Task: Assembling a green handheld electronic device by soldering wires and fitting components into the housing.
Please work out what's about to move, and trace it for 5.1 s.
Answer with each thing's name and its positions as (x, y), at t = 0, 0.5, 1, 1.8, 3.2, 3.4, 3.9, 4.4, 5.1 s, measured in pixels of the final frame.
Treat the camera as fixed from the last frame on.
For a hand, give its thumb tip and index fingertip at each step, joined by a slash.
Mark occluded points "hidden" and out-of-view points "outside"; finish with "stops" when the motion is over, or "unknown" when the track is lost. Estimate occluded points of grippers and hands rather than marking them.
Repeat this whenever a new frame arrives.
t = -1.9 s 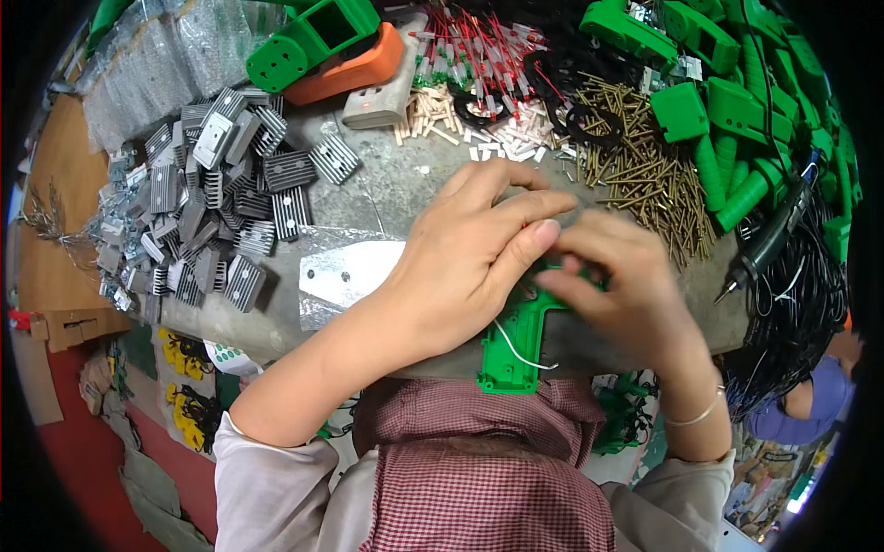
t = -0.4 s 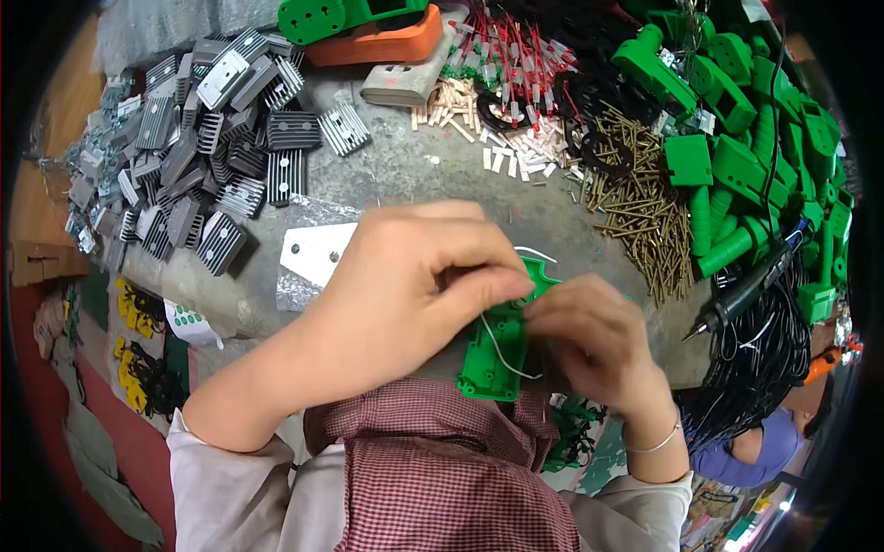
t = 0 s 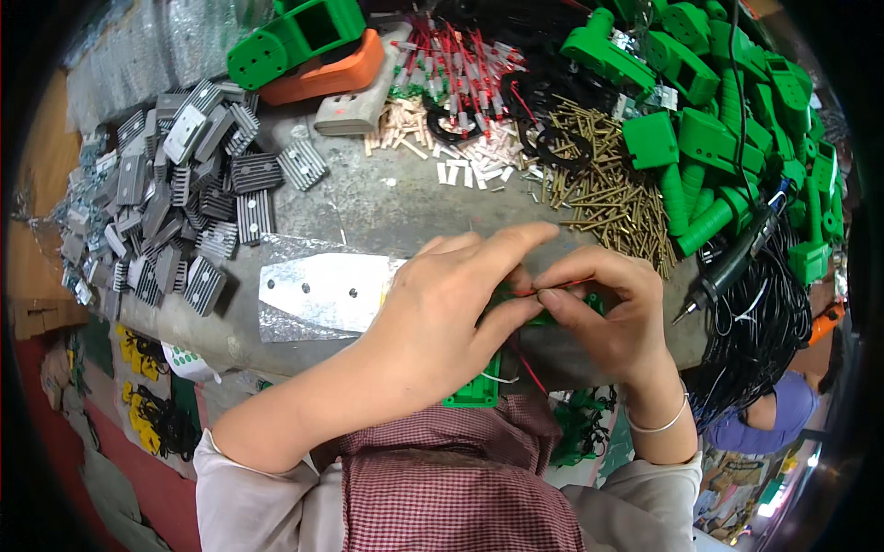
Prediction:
green plastic housing with metal plate and wires: (486, 362) (489, 375) (497, 317) stops
left hand: (518, 304)/(546, 231) (511, 292)/(521, 283) (472, 269)/(469, 260) (498, 284)/(505, 268) (493, 280)/(507, 266) (492, 282)/(508, 260) (480, 305)/(493, 286) (485, 297)/(483, 280) (500, 334)/(543, 293)
right hand: (540, 292)/(542, 277) (546, 300)/(546, 294) (527, 279)/(530, 268) (541, 276)/(544, 271) (534, 267)/(538, 271) (560, 259)/(555, 302) (507, 342)/(509, 328) (519, 362)/(531, 355) (535, 348)/(535, 333)

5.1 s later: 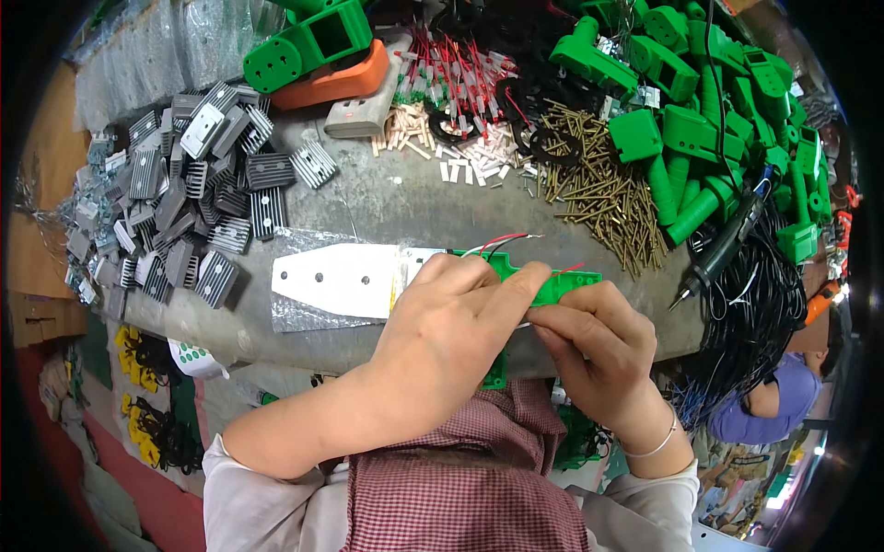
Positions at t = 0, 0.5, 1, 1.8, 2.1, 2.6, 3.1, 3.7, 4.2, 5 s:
green plastic housing with metal plate and wires: (503, 270) (503, 270) (503, 270) (503, 270) (503, 270) (503, 270) (490, 289) stops
gray finned heat sink: (314, 163) (314, 163) (314, 163) (314, 163) (314, 163) (314, 163) (350, 194) (447, 375) (442, 371) (439, 361)
left hand: (506, 317)/(545, 273) (506, 316)/(523, 274) (503, 331)/(505, 315) (495, 326)/(504, 321) (496, 326)/(509, 318) (501, 335)/(522, 314) (333, 215)/(359, 160) (428, 393)/(455, 349) (412, 394)/(426, 357) (390, 392)/(425, 381)
right hand: (539, 329)/(539, 312) (541, 325)/(539, 310) (534, 334)/(541, 331) (533, 328)/(532, 348) (528, 333)/(529, 332) (539, 340)/(545, 349) (557, 296)/(573, 265) (532, 302)/(552, 265) stops

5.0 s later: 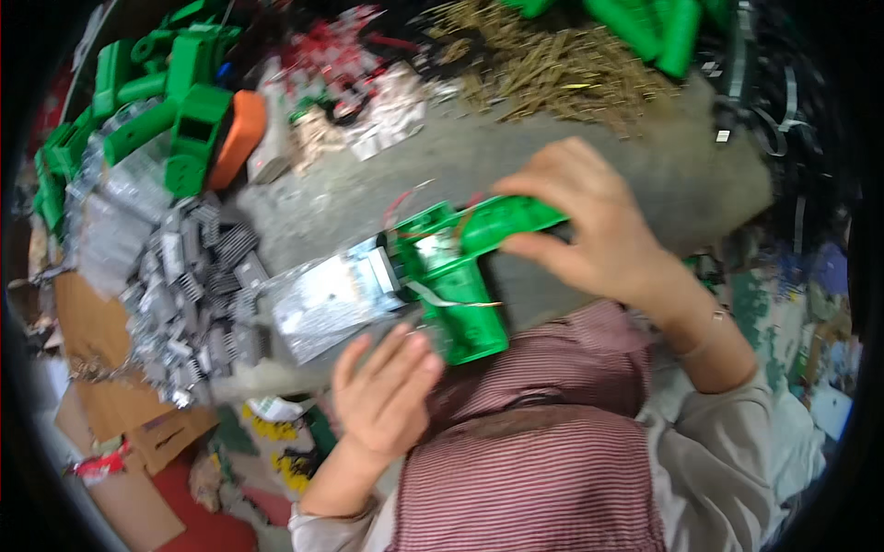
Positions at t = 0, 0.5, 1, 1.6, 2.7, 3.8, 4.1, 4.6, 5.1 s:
gray finned heat sink: (434, 342) (414, 341) stops
left hand: (413, 381)/(433, 364) (375, 313)/(342, 243) (363, 303)/(336, 240) (373, 337)/(323, 276) (506, 382)/(504, 359) (389, 269)/(384, 258) (387, 266)/(396, 262) (417, 292)/(410, 267) (442, 298)/(436, 286)

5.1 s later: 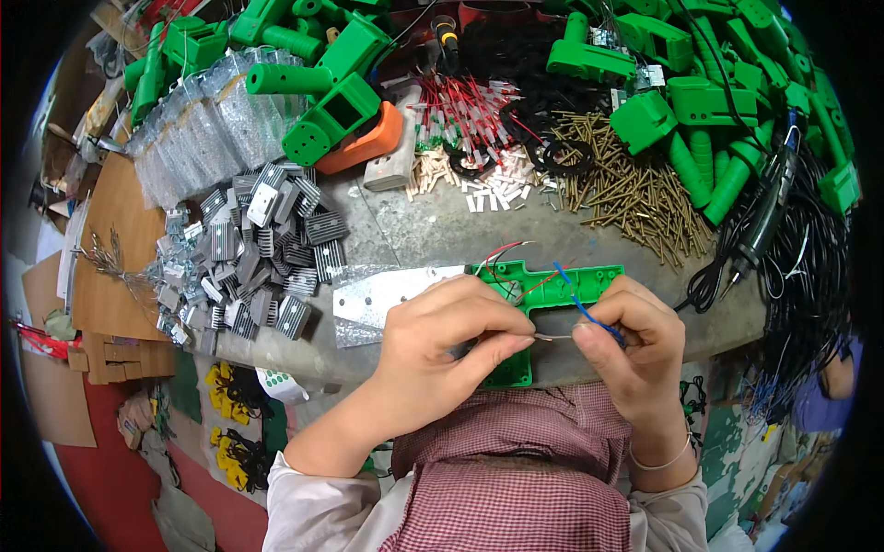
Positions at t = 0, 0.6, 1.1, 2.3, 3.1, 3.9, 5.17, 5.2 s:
black power cord: (682, 305) (667, 316) (660, 316) (649, 295) (636, 297) (646, 300) (668, 299) (669, 300)
left hand: (520, 335)/(520, 324) (562, 376)/(536, 316) (433, 390)/(423, 374) (527, 329)/(528, 306) (520, 347)/(518, 342) (512, 354)/(522, 344) (554, 335)/(562, 325) (551, 333)/(560, 325)
right hand: (569, 329)/(584, 329) (572, 366)/(579, 352) (573, 395)/(588, 385) (554, 324)/(560, 320) (550, 365)/(553, 351) (554, 349)/(557, 351) (585, 331)/(591, 337) (581, 332)/(587, 341)

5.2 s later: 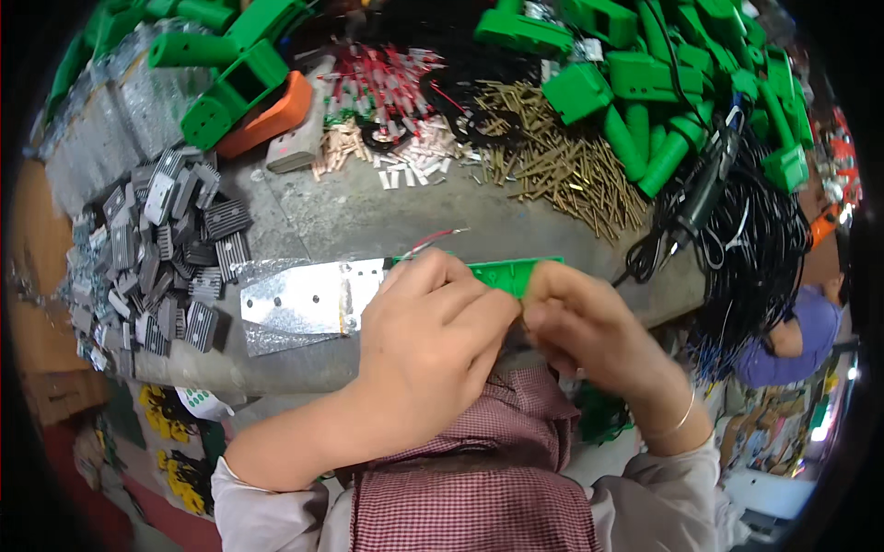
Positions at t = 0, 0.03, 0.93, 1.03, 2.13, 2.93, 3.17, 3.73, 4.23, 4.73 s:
black power cord: (624, 276) (623, 278) (625, 277) (627, 276) (602, 297) stops
black and yellow soldering iron: hidden hidden outside outside outside outside outside outside (621, 114) (609, 107)
thin solder wire: hidden hidden hidden hidden hidden hidden hidden (386, 278) (440, 221) (443, 213)
left hand: (493, 321)/(502, 310) (489, 319)/(501, 311) (498, 322)/(510, 314) (499, 323)/(509, 313) (388, 268)/(388, 243) (303, 322)/(303, 303) (324, 317)/(323, 296) (338, 312)/(353, 283) (376, 236)/(415, 212) (386, 233)/(420, 203)
right hand: (528, 314)/(535, 320) (524, 316)/(531, 325) (533, 321)/(532, 337) (535, 329)/(538, 327) (556, 252)/(555, 270) (558, 190)/(564, 205) (423, 27)/outside outside (643, 66)/(632, 78) (628, 64)/(619, 77)

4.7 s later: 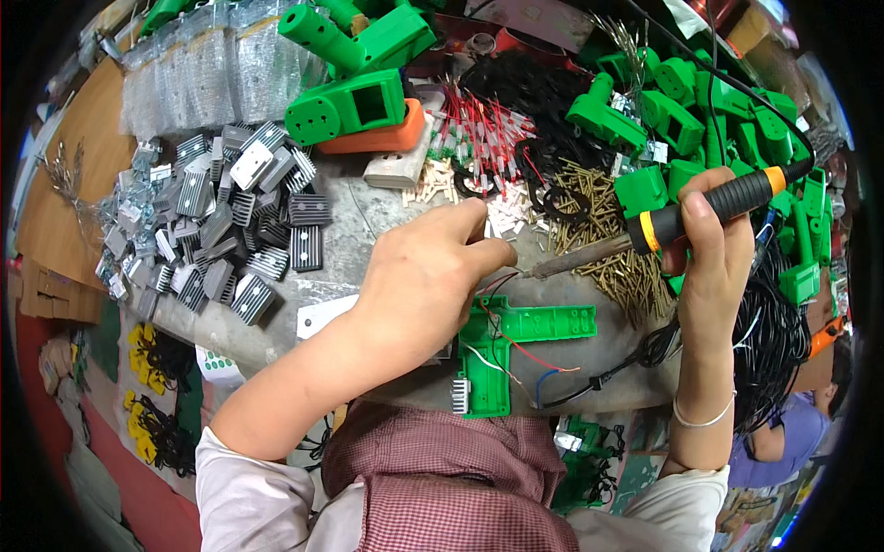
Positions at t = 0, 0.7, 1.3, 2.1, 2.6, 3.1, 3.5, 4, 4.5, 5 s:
black and yellow soldering iron: (670, 224) (714, 242) (721, 325) (719, 319) (722, 323) (730, 330) (684, 323) (686, 322) (718, 224) (530, 64)
thin solder wire: (517, 269) (498, 329) (524, 341) (555, 356) (553, 362) (496, 360) (503, 369) hidden hidden hidden
left hand: (464, 272)/(501, 256) (475, 331)/(475, 317) unknown
right hand: (691, 191)/(680, 195) (745, 211)/(732, 214) (764, 285)/(752, 272) (766, 271)/(754, 269) (768, 277)/(756, 276) (782, 286)/(759, 283) (729, 273)/(712, 283) (723, 279)/(710, 284) (752, 193)/(732, 190) (525, 79)/(526, 54)

